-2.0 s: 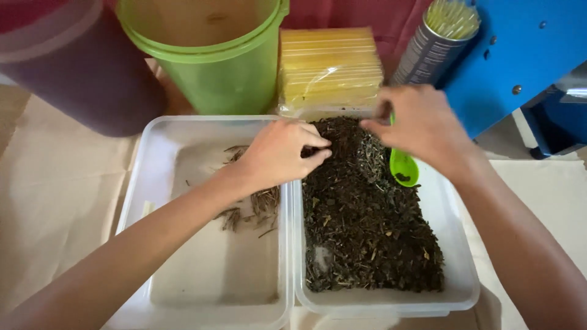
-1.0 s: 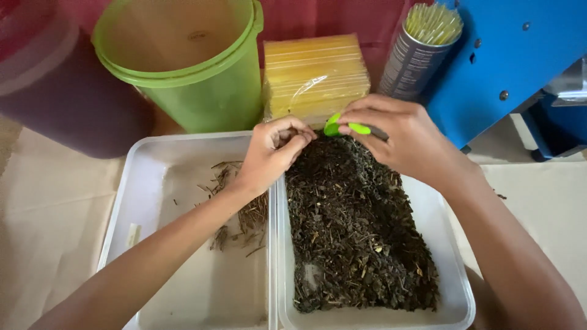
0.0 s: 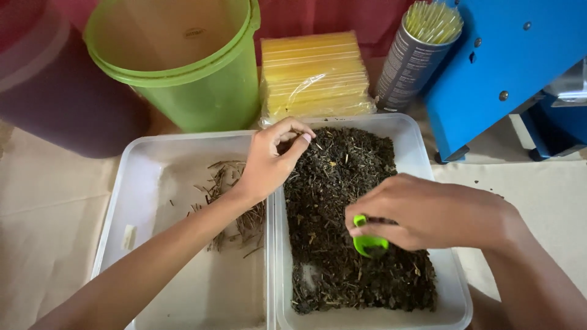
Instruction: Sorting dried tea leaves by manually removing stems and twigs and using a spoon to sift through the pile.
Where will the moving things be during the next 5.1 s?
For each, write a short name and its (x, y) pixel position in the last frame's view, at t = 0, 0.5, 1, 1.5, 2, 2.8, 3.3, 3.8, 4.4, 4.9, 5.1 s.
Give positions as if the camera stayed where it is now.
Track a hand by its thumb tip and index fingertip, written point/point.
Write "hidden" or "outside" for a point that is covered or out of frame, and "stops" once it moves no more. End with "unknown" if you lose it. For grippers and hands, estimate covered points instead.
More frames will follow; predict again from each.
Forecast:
green plastic spoon: (366, 240) (363, 165) (392, 128) (393, 150) (377, 149) (391, 157) (370, 204) (377, 140) (329, 131) (331, 149) (336, 159)
small bunch of thin tea stems: (301, 136) (303, 141) (313, 149) (322, 157) (320, 151) (307, 144) (310, 144) (310, 142) (309, 139) stops
left hand: (311, 137)/(317, 135) (312, 146)/(320, 140) (313, 172)/(324, 165) (317, 163)/(322, 161) (319, 155)/(322, 159) (311, 145)/(309, 159) (314, 148)/(314, 154) (313, 147)/(314, 148) (305, 140)/(305, 154) (306, 140)/(306, 154) (308, 140)/(309, 148)
right hand: (348, 235)/(365, 247) (355, 154)/(354, 156) (392, 112)/(410, 125) (386, 132)/(396, 143) (362, 141)/(372, 147) (381, 139)/(380, 134) (357, 187)/(342, 147) (369, 131)/(361, 117) (336, 143)/(325, 137) (356, 167)/(332, 157) (366, 185)/(343, 168)

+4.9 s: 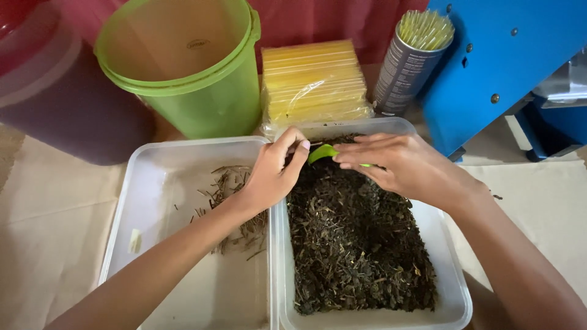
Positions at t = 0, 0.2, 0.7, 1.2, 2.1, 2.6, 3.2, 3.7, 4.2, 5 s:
green plastic spoon: (328, 152) (332, 162) (342, 198) (347, 281) (339, 185) (363, 139) (392, 154) (390, 122) stops
small bunch of thin tea stems: (312, 144) (312, 143) (318, 146) (319, 147) (315, 148) (311, 148) (312, 148) (314, 149) (320, 149) (316, 156)
left hand: (305, 145)/(305, 158) (308, 145)/(309, 153) (313, 151)/(316, 151) (314, 154)/(318, 155) (312, 152)/(316, 149) (312, 151)/(316, 148) (313, 153)/(314, 152) (312, 154)/(313, 153) (314, 154)/(315, 153) (315, 160)/(319, 157)
right hand: (354, 170)/(331, 161) (364, 187)/(341, 171) (381, 230)/(355, 218) (350, 322)/(370, 303) (353, 186)/(355, 190) (381, 137)/(377, 141) (390, 134)/(394, 101) (353, 141)/(342, 138) (341, 149)/(341, 153) (349, 143)/(344, 144)

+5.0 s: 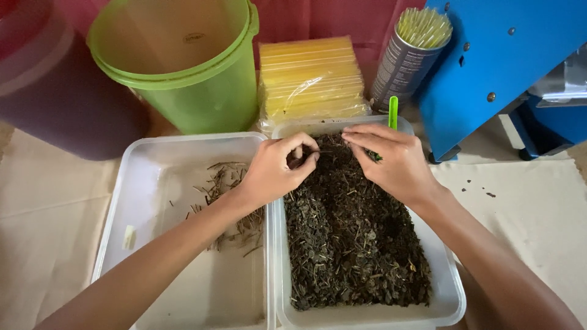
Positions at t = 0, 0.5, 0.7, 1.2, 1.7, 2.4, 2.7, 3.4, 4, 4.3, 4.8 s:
small bunch of thin tea stems: (315, 152) (321, 155) (323, 155) (325, 159) (323, 156) (314, 144) (312, 143) (314, 143) (310, 141) (304, 138) (304, 139)
left hand: (314, 156)/(318, 153) (315, 161)/(321, 155) (316, 162)/(321, 155) (319, 158)/(328, 154) (318, 161)/(328, 158) (309, 146)/(313, 146) (305, 142)/(306, 150) (309, 146)/(310, 144) (305, 142)/(308, 139) (304, 138)/(306, 134) (302, 136)/(305, 136)
right hand: (348, 139)/(344, 140) (344, 145)/(338, 145) (344, 149)/(338, 147) (336, 161)/(329, 159) (338, 161)/(332, 161) (343, 151)/(342, 148) (347, 142)/(348, 139) (339, 160)/(334, 148) (331, 164)/(333, 161) (293, 208)/(299, 188) (333, 162)/(327, 164)

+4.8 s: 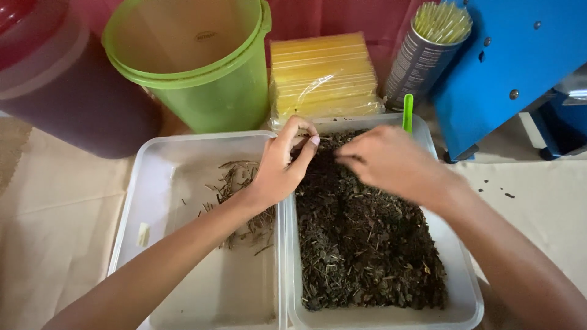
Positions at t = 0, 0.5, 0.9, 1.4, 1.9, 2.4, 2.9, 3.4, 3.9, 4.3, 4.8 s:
green plastic spoon: (407, 121) (407, 121) (407, 121) (392, 116) (388, 124) (386, 120) (381, 135) (398, 145) (381, 169) (388, 141) (387, 120)
small bunch of thin tea stems: (317, 138) (321, 139) (324, 144) (328, 146) (331, 147) (334, 146) (328, 145) (332, 149) (333, 148) (330, 146) (322, 141)
left hand: (315, 135)/(318, 135) (321, 140)/(320, 142) (323, 141)/(320, 153) (325, 141)/(321, 154) (326, 145)/(327, 152) (328, 146)/(331, 150) (328, 148)/(330, 144) (328, 151)/(331, 149) (326, 148)/(333, 148) (327, 147)/(328, 148) (323, 139)/(317, 148)
right hand: (345, 162)/(339, 163) (398, 135)/(407, 122) (400, 132)/(410, 103) (395, 118)/(398, 116) (387, 120)/(400, 132) (373, 127)/(390, 146) (386, 140)/(375, 135) (396, 155)/(383, 134) (384, 184)/(360, 147) (377, 153)/(383, 141) (376, 129)/(385, 111)

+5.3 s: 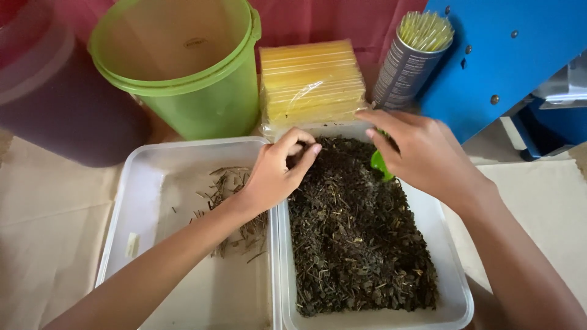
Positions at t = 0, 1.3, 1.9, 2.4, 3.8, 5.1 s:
green plastic spoon: (381, 159) (366, 137) (366, 137) (366, 137) (366, 137) (377, 162)
small bunch of thin tea stems: (316, 148) (320, 149) (321, 148) (321, 149) (327, 162) (329, 155)
left hand: (319, 150)/(319, 146) (316, 153)/(320, 145) (315, 151)/(321, 144) (317, 153)/(321, 144) (323, 166)/(332, 161) (320, 160)/(327, 156)
right hand: (371, 135)/(359, 114) (336, 208)/(333, 182) (337, 202)/(332, 182) (346, 182)/(342, 171) (340, 165)/(328, 158) (370, 144)/(382, 149)

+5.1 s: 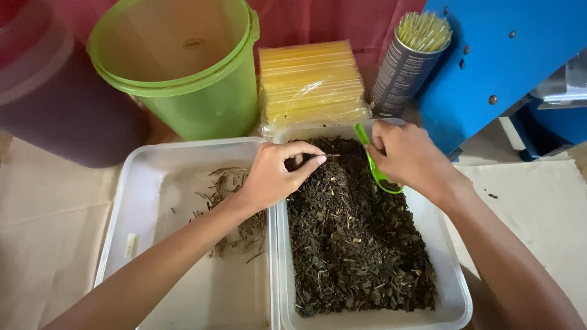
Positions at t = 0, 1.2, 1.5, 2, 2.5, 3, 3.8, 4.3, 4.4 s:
green plastic spoon: (376, 163) (382, 131) (370, 141) (381, 148) (368, 150) (355, 163) (412, 282) (383, 252) (382, 243)
left hand: (318, 161)/(325, 158) (317, 149)/(322, 146) (317, 150)/(322, 147) (317, 150)/(322, 146) (317, 150)/(322, 149) (318, 154)/(321, 151) stops
right hand: (369, 145)/(380, 150) (380, 129)/(375, 117) (371, 133)/(365, 127) (389, 150)/(387, 154) (384, 152)/(366, 135) (371, 168)/(369, 170) (424, 272)/(420, 272) (387, 259)/(396, 253) (383, 250)/(392, 244)

